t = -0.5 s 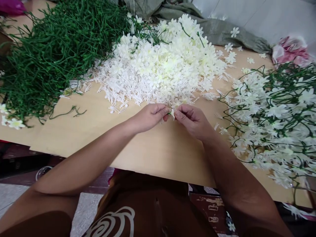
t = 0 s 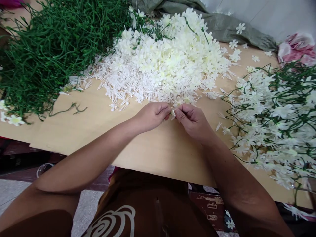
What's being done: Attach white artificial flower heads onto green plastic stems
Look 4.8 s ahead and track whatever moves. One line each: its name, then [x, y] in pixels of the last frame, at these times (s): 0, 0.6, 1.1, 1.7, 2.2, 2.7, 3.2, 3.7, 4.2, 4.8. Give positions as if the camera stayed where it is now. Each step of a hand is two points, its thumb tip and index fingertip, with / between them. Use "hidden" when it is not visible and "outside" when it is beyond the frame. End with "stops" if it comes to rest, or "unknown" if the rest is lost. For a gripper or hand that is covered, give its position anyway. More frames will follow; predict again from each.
green plastic stem: [168, 112] [166, 112] [164, 115] [167, 112] [168, 112] [158, 120] [153, 123] [166, 101] [162, 84] [161, 106]
white flower head: [173, 113] [170, 113] [168, 117] [172, 110] [173, 109] [172, 114] [169, 115] [179, 106] [188, 107] [171, 139]
left hand: [171, 109]/[165, 119] [167, 111]/[165, 119] [169, 112]/[165, 120] [170, 107]/[164, 117] [170, 109]/[168, 117] [171, 109]/[163, 119] [168, 109]/[162, 119] [171, 94]/[168, 105] [142, 65]/[149, 78] [153, 86]/[152, 85]
right hand: [173, 110]/[178, 120] [168, 114]/[172, 120] [170, 115]/[172, 120] [162, 120]/[172, 117] [171, 109]/[171, 117] [172, 111]/[172, 119] [170, 112]/[170, 120] [176, 101]/[179, 111] [187, 99]/[187, 110] [183, 138]/[182, 140]

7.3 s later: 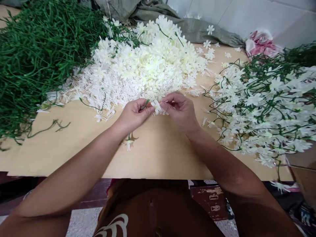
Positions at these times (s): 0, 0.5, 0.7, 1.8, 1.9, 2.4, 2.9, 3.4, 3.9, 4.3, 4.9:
green plastic stem: [139, 117] [140, 117] [139, 118] [140, 118] [140, 118] [142, 118] [142, 118] [141, 120] [138, 123] [143, 125] [143, 126]
white flower head: [160, 107] [158, 108] [157, 108] [157, 112] [156, 113] [160, 110] [158, 111] [158, 113] [161, 109] [160, 113] [160, 115]
left hand: [157, 109]/[150, 113] [157, 109]/[147, 114] [156, 109]/[149, 114] [160, 111]/[152, 114] [159, 110]/[153, 113] [158, 113]/[148, 118] [157, 111]/[147, 118] [157, 112]/[151, 117] [154, 109]/[152, 121] [158, 118]/[155, 127] [158, 121]/[158, 128]
right hand: [160, 104]/[162, 105] [162, 105]/[159, 108] [160, 107]/[158, 110] [153, 108]/[161, 109] [153, 108]/[160, 109] [147, 119]/[155, 109] [151, 114]/[162, 119] [150, 119]/[156, 117] [160, 104]/[168, 113] [157, 110]/[164, 118] [157, 117]/[164, 125]

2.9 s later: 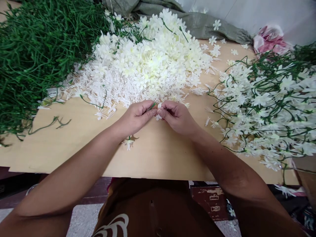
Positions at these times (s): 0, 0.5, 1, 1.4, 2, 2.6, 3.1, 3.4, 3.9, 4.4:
green plastic stem: [143, 117] [142, 119] [139, 121] [144, 124] [144, 125] [142, 123] [142, 123] [141, 123] [139, 122] [145, 123]
left hand: [159, 110]/[149, 117] [158, 111]/[153, 116] [155, 107]/[153, 119] [160, 117]/[157, 126] [160, 120]/[159, 127] [163, 110]/[150, 121] [162, 106]/[150, 119] [163, 105]/[151, 118] [163, 104]/[150, 118] [159, 110]/[156, 119]
right hand: [152, 113]/[163, 118] [151, 117]/[158, 115] [163, 103]/[170, 112] [159, 108]/[166, 117] [159, 115]/[166, 124] [154, 114]/[163, 120] [152, 107]/[159, 117] [153, 107]/[157, 115] [155, 107]/[159, 111] [159, 102]/[164, 117]

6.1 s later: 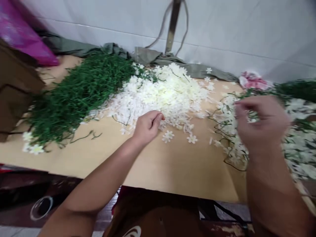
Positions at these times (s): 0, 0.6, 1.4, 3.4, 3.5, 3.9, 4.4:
green plastic stem with white flower: [122, 123] [136, 117] [144, 111] [158, 140] [157, 138] [151, 129] [154, 129]
left hand: [160, 114]/[162, 121] [125, 95]/[132, 102] [147, 114]/[147, 109] [162, 135]/[166, 134] unknown
right hand: [212, 112]/[204, 109] [142, 112]/[140, 114] [168, 116]/[165, 112] [176, 118]/[177, 119] [174, 122]/[174, 123] [170, 124]/[172, 126] [171, 125]/[171, 128]

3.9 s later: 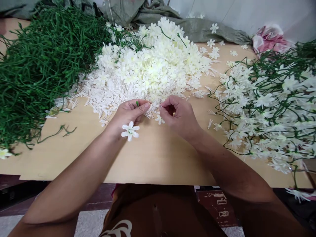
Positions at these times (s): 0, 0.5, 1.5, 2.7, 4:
green plastic stem with white flower: [133, 118] [138, 119] [134, 115] [138, 118] [149, 129]
white flower head: [173, 113] [165, 116] [172, 109] [153, 109] [161, 109]
left hand: [155, 105]/[148, 107] [158, 106]/[152, 108] [156, 104]/[143, 108] [159, 109]/[151, 111] [158, 109]/[154, 118]

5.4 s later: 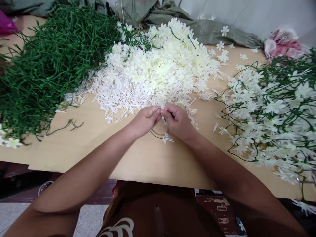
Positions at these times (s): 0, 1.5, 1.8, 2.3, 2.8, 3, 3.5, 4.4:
green plastic stem: hidden hidden hidden [121, 49] [165, 89] [158, 96] [132, 102] [140, 106]
left hand: [164, 110]/[157, 120] [165, 117]/[166, 126] [163, 116]/[166, 126] [164, 114]/[166, 122] [155, 97]/[156, 98] [143, 85]/[148, 90] [140, 90]/[142, 94] [151, 96]/[150, 99]

